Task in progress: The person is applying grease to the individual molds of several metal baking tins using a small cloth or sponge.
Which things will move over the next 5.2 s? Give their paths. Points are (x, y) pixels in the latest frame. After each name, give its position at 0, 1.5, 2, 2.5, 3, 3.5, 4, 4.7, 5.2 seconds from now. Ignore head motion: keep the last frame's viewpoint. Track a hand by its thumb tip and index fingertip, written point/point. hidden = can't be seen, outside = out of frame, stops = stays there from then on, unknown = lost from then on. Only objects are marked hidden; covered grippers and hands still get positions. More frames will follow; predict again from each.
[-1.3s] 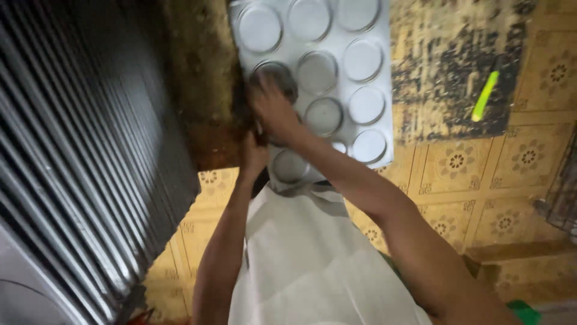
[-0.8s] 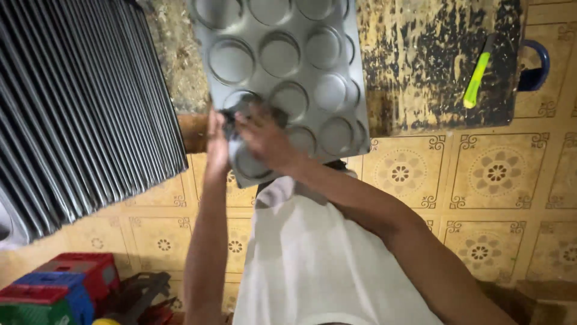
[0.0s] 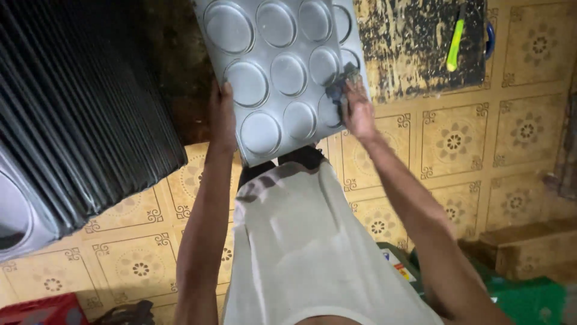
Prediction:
twelve-mold metal baking tin: (275, 54) (307, 50) (281, 44) (291, 38) (295, 37) (287, 37) (296, 40) (295, 43) (277, 37)
small dark greasing cloth: (343, 86) (375, 58) outside outside outside outside outside (283, 18) (244, 27)
left hand: (228, 80)/(216, 74) (256, 97)/(240, 83) (238, 91)/(223, 78) (242, 90)/(226, 77) (244, 82)/(231, 71) (239, 81)/(225, 70) (245, 80)/(234, 71) (243, 85)/(230, 73) (235, 84)/(218, 70)
right hand: (339, 104)/(338, 89) (383, 46)/(382, 36) outside outside outside outside outside (287, 28)/(294, 26) (250, 33)/(255, 26)

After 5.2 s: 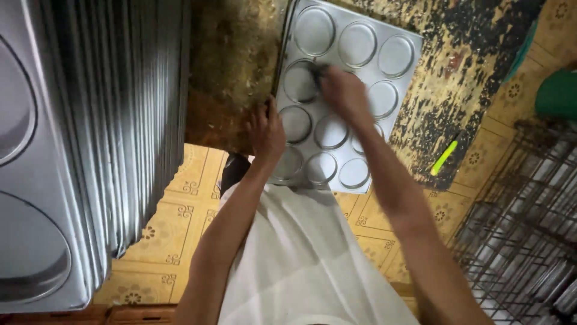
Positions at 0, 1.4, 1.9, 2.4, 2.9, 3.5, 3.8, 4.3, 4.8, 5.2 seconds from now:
twelve-mold metal baking tin: (343, 101) (336, 106) (337, 112) (339, 108) (336, 115) (332, 108) (328, 115) (326, 109) stops
small dark greasing cloth: (318, 75) (291, 135) (327, 140) (380, 127) (372, 162) (340, 169) (315, 172) (283, 156) (272, 165) (290, 169)
left hand: (281, 116)/(273, 98) (276, 149)/(264, 130) (280, 149)/(269, 131) (286, 150)/(275, 136) (285, 147)/(276, 134) (272, 142)/(262, 129) (269, 143)/(257, 126) (268, 142)/(254, 123) (267, 140)/(255, 123) (273, 136)/(262, 125)
right hand: (322, 84)/(329, 80) (296, 142)/(297, 140) (325, 144)/(330, 138) (377, 140)/(378, 141) (376, 169)/(376, 169) (337, 177)/(340, 176) (312, 180)/(316, 176) (285, 166)/(293, 163) (270, 175)/(276, 172) (295, 170)/(298, 169)

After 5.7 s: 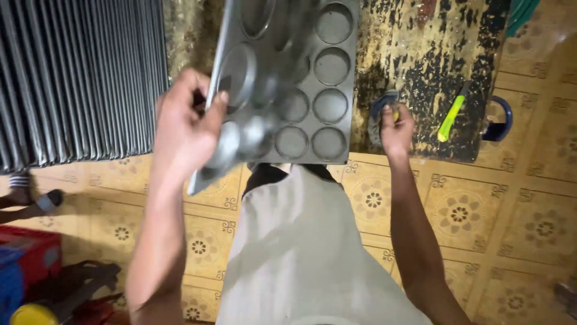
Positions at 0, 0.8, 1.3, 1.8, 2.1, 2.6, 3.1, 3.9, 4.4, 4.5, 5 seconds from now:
twelve-mold metal baking tin: (257, 77) outside outside outside stops
twelve-mold metal baking tin: (320, 90) (320, 90) (320, 90) (320, 90) (297, 85) (288, 91) (281, 88) (282, 91) (283, 81) (283, 79) (285, 73)
small dark greasing cloth: (385, 108) (287, 127) (268, 126) (325, 93) (352, 33) (288, 11) outside (315, 2) (319, 49) (272, 48) (300, 61)
left hand: (228, 99)/(224, 98) outside outside (148, 135)/(165, 103) (237, 102)/(221, 90) (209, 85)/(209, 72) (205, 71)/(207, 60) (220, 88)/(210, 71) (221, 72)/(210, 59) (219, 73)/(214, 64) (228, 69)/(226, 69)
right hand: (385, 106)/(382, 112) (292, 126)/(295, 137) (266, 124)/(275, 122) (326, 93)/(325, 91) (353, 38)/(355, 31) (285, 29)/(284, 21) outside/(280, 1) (303, 13)/(311, 14) (316, 56)/(323, 60) (267, 61)/(273, 63) (284, 79)/(289, 73)

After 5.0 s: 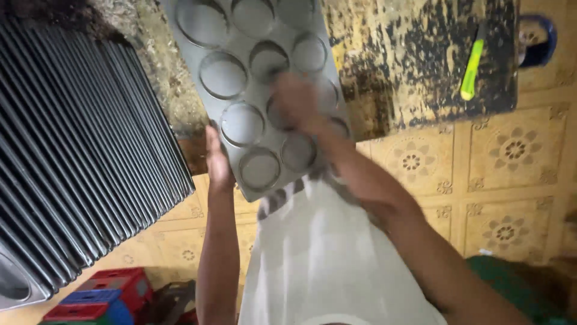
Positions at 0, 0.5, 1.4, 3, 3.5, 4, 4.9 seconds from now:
twelve-mold metal baking tin: (273, 83) (277, 87) (139, 32) outside outside (6, 36) (203, 79)
small dark greasing cloth: (279, 77) (320, 106) (371, 138) hidden hidden hidden hidden
left hand: (210, 123)/(211, 117) (222, 136)/(213, 126) (106, 80)/(67, 47) outside unknown
right hand: (270, 100)/(273, 92) (317, 118)/(322, 123) (374, 142)/(371, 144) (181, 46)/(177, 30) (213, 112)/(221, 112) (246, 91)/(253, 91) unknown

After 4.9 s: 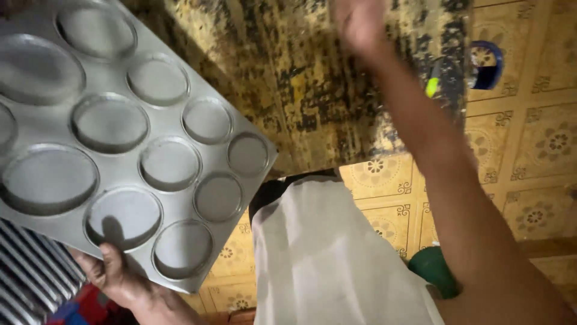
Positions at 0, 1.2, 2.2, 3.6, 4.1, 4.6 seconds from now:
twelve-mold metal baking tin: (122, 140) (118, 169) (237, 122) (224, 125) (207, 126) (217, 128)
small dark greasing cloth: hidden (220, 99) (262, 50) (200, 75) (153, 67) (186, 134)
left hand: (108, 242)/(64, 234) (113, 264)/(81, 246) (193, 153)/(173, 142) (186, 158)/(167, 145) (184, 158)/(164, 147) (187, 162)/(165, 146)

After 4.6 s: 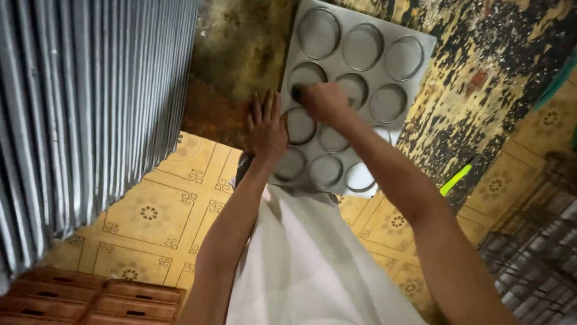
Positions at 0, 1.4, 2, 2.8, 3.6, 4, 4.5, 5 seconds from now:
twelve-mold metal baking tin: (343, 108) (350, 109) (350, 107) (346, 107) (330, 102) (343, 110) stops
small dark greasing cloth: (299, 93) (391, 93) (378, 131) (334, 126) (283, 154) (290, 178) (340, 167) (371, 186)
left hand: (282, 119)/(277, 92) (296, 114)/(285, 92) (295, 115)/(285, 94) (286, 114)/(278, 95) (269, 113)/(266, 93) (278, 121)/(275, 103) (279, 133)/(270, 131) (280, 130)/(270, 131)
right hand: (304, 95)/(307, 94) (390, 100)/(391, 100) (380, 138)/(381, 140) (337, 134)/(340, 138) (285, 161)/(288, 158) (292, 178)/(297, 182) (340, 176)/(339, 177) (366, 190)/(369, 185)

